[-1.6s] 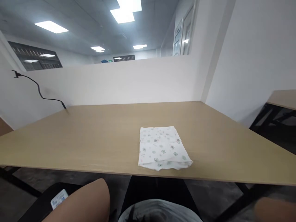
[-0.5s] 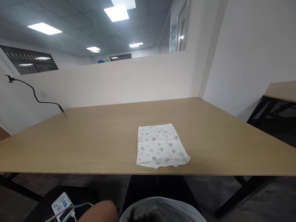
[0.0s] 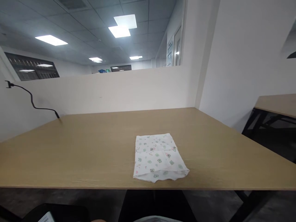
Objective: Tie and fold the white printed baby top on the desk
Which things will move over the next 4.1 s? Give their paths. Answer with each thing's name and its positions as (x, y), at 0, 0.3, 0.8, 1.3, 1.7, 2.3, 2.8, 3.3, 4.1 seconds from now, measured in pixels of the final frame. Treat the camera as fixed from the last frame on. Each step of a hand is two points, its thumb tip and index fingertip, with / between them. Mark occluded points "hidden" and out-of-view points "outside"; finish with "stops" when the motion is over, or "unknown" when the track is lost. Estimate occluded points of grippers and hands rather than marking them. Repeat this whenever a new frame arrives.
white printed baby top: (158, 157) (158, 157) (157, 156) (157, 170) (156, 165) (154, 154) stops

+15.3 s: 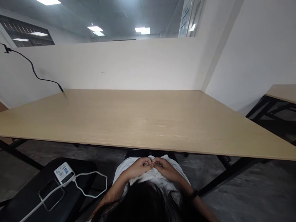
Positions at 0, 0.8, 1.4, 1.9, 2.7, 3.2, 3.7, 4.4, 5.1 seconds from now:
white printed baby top: (152, 174) (152, 177) (156, 177) (157, 179) (156, 174) (152, 173) (154, 175) stops
left hand: (156, 167)/(151, 170) (155, 168)/(152, 172) (152, 175)/(155, 171) (155, 178)/(155, 176) (152, 161)/(150, 164) (146, 161)/(145, 161) (154, 177)/(153, 175) (151, 173)/(152, 170) (135, 178)/(142, 165)
right hand: (153, 165)/(153, 169) (154, 174)/(154, 170) (156, 169)/(155, 163) (160, 175)/(161, 175) (165, 165)/(166, 169) (160, 172)/(156, 169) (159, 171)/(159, 171) (159, 175)/(154, 175) (182, 161)/(173, 160)

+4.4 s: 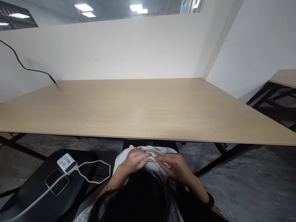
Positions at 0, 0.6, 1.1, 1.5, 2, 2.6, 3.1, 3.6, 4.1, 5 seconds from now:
white printed baby top: (152, 163) (152, 163) (150, 160) (152, 164) (160, 155) (162, 142) (153, 125) (153, 119) stops
left hand: (150, 161)/(151, 157) (134, 166)/(141, 153) (138, 154)/(139, 155) (139, 160)/(141, 156) (134, 152)/(142, 143) (138, 112)/(130, 120) (127, 115)/(125, 117) (152, 105)/(149, 106) (153, 108)/(151, 107) (155, 106)/(152, 108)
right hand: (158, 162)/(153, 162) (181, 149)/(171, 148) (162, 154)/(159, 153) (162, 155)/(162, 156) (192, 153)/(187, 152) (182, 103)/(185, 106) (170, 107)/(177, 109) (156, 104)/(153, 104) (155, 107)/(155, 106) (153, 107)/(155, 105)

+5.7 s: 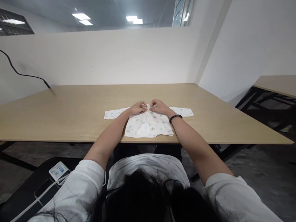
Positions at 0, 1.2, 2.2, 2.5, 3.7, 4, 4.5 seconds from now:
left hand: (148, 111)/(147, 109) (145, 117)/(144, 115) (146, 115)/(144, 116) (146, 115)/(144, 116) (146, 116)/(142, 115) (146, 123)/(144, 122) (146, 124)/(145, 121)
right hand: (150, 111)/(151, 108) (150, 117)/(147, 116) (147, 113)/(149, 114) (147, 115)/(147, 114) (145, 115)/(151, 113) (149, 126)/(151, 124) (150, 125)/(151, 123)

